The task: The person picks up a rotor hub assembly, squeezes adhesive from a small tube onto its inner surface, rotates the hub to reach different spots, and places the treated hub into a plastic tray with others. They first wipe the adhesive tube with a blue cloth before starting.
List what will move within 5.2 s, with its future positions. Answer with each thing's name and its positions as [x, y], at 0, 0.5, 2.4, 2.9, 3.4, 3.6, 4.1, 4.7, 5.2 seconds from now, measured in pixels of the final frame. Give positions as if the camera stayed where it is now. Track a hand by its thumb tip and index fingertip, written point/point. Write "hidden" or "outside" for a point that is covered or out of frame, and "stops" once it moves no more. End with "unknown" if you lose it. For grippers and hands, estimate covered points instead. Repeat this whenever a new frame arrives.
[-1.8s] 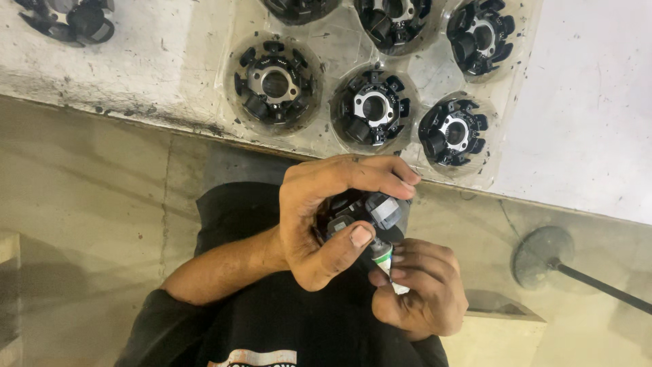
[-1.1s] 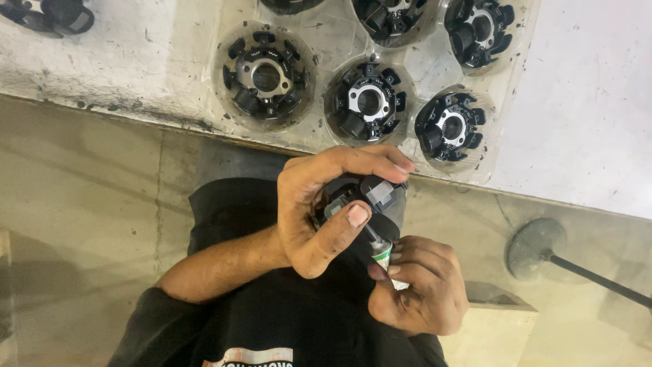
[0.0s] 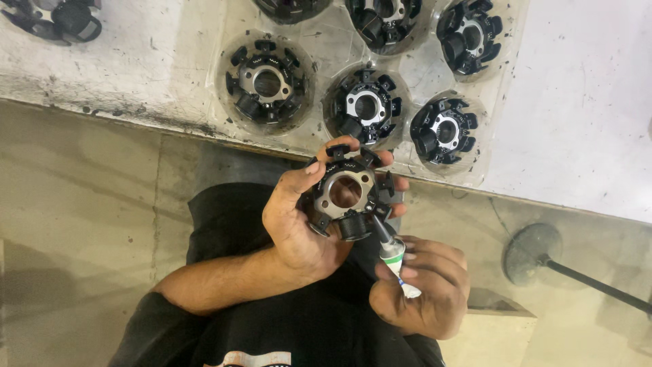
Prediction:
small white and green adhesive tube: [394, 260] [392, 261] [415, 235] [413, 247] [382, 258] [376, 251] [372, 251] [374, 254] [393, 255]
black rotor hub with metal centre: hidden hidden hidden [355, 181] [335, 183] [343, 202] [340, 211] [343, 202] [335, 195]
right hand: [385, 255]/[409, 270] [389, 258]/[406, 269] [408, 238]/[430, 246] [402, 247]/[429, 259] [371, 255]/[402, 269] [375, 254]/[391, 264] [376, 250]/[390, 260] [381, 254]/[390, 260] [378, 255]/[406, 265]

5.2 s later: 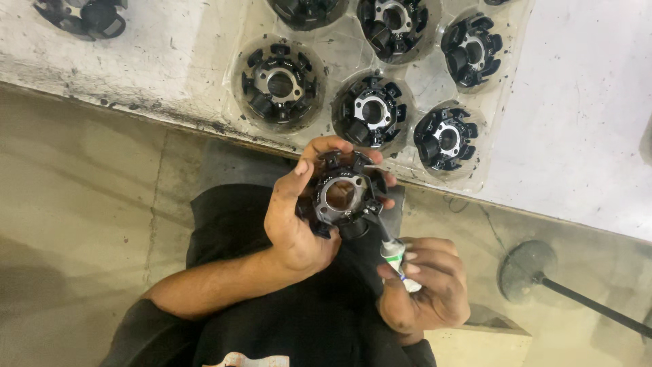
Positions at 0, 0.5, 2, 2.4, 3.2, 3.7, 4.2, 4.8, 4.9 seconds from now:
small white and green adhesive tube: [394, 257] [389, 260] [403, 311] [418, 281] [406, 235] [434, 243] [435, 235] [419, 247] [416, 242]
black rotor hub with metal centre: [341, 195] [343, 197] [349, 215] [365, 71] hidden hidden hidden hidden hidden
black rotor hub with metal centre: outside outside outside outside outside outside [613, 141] [397, 129] [395, 137]
left hand: [298, 165]/[344, 149] [305, 164]/[356, 156] [313, 162]/[374, 168] [352, 8]/[391, 27] unknown
right hand: [380, 256]/[407, 267] [383, 253]/[406, 268] [396, 313]/[425, 318] [411, 282]/[434, 291] [401, 240]/[418, 241] [430, 250]/[449, 250] [431, 243]/[446, 238] [409, 268]/[436, 247] [405, 251]/[428, 247]

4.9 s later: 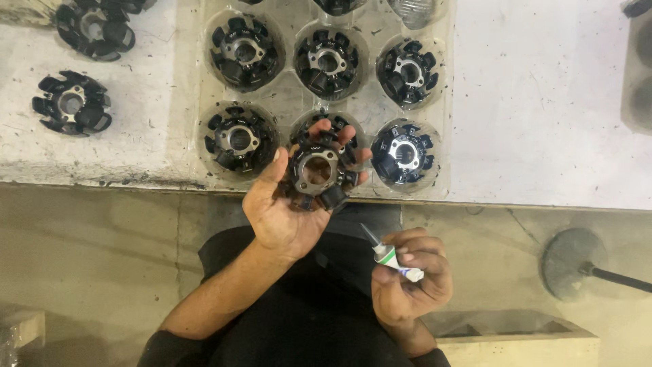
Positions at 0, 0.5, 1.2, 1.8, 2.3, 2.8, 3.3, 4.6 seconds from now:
small white and green adhesive tube: [389, 257] [375, 261] [385, 268] [382, 267] [403, 296] [379, 275] [369, 289] [371, 284]
black rotor hub with metal centre: [317, 170] [326, 210] [339, 216] [341, 218] [321, 211] [304, 233] [303, 239] [319, 226]
left hand: [274, 154]/[326, 130] [287, 172]/[346, 168] [306, 177]/[360, 180] [307, 178]/[363, 183] [275, 177]/[338, 161] [322, 258]/[343, 200] [328, 267]/[344, 210] [334, 245]/[352, 205]
right hand: [378, 268]/[404, 260] [369, 263]/[389, 269] [381, 265]/[401, 271] [380, 267]/[396, 269] [400, 299]/[420, 293] [376, 275]/[388, 282] [358, 291]/[381, 291] [369, 277]/[383, 285]

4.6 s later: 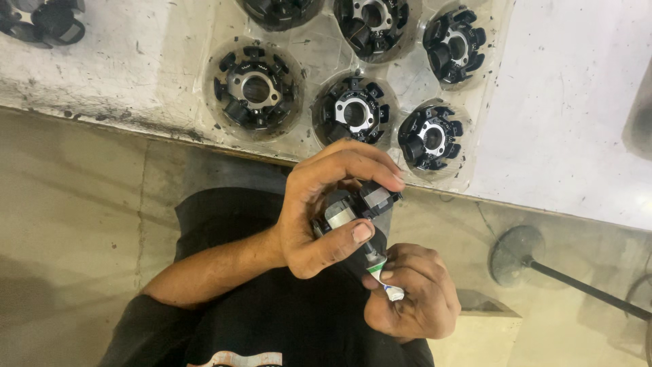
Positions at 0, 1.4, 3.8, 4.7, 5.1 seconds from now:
small white and green adhesive tube: [377, 268] [378, 267] [473, 169] [364, 250] [383, 260]
black rotor hub with metal centre: [354, 209] [345, 203] outside stops
black rotor hub with metal centre: hidden hidden outside [372, 191] [359, 213]
left hand: [361, 230]/[385, 188] [304, 179]/[345, 158] [366, 4]/outside [334, 157]/[384, 137] [322, 207]/[373, 179]
right hand: [375, 261]/[391, 271] [372, 270]/[394, 270] [468, 168]/[480, 173] [370, 258]/[387, 242] [366, 266]/[393, 265]

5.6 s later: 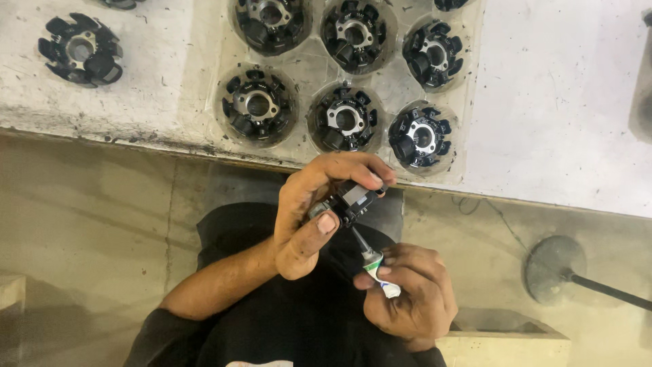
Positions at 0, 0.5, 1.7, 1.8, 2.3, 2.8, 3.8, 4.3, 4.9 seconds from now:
small white and green adhesive tube: [374, 265] [381, 256] [396, 258] [395, 255] [393, 258] [393, 260] [470, 162] [458, 170] [459, 170]
black rotor hub with metal centre: [348, 202] [351, 203] [343, 190] [346, 193] [349, 199] [349, 200] [386, 19] hidden hidden
left hand: [331, 218]/[366, 184] [345, 217]/[378, 189] [307, 170]/[347, 146] [311, 172]/[352, 150] [316, 174]/[357, 161] [315, 172]/[361, 163] outside unknown
right hand: [366, 259]/[388, 268] [379, 259]/[391, 258] [389, 255]/[409, 258] [388, 251]/[409, 257] [384, 256]/[403, 260] [390, 260]/[406, 261] [477, 161]/[481, 165] [460, 171]/[467, 176] [466, 170]/[474, 174]

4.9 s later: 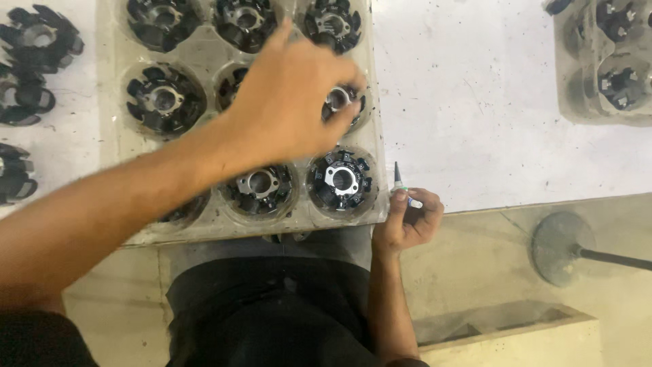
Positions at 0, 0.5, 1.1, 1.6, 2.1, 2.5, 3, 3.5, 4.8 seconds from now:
small white and green adhesive tube: [401, 193] [339, 284] [294, 249] [289, 256] [282, 262] [290, 251] [299, 259] [300, 243] [386, 242]
left hand: [349, 108]/[353, 89] [330, 305]/[331, 269] [289, 245]/[290, 236] [286, 285]/[278, 267] [256, 251]/[259, 252] [281, 262]/[274, 252] [296, 274]/[286, 259] [287, 257]/[284, 240] outside
right hand: [407, 191]/[416, 193] [365, 298]/[355, 271] [320, 239]/[324, 212] [311, 245]/[320, 222] [309, 265]/[311, 230] [294, 247]/[305, 238] [311, 243]/[315, 243] [311, 243]/[307, 225] [388, 243]/[400, 247]

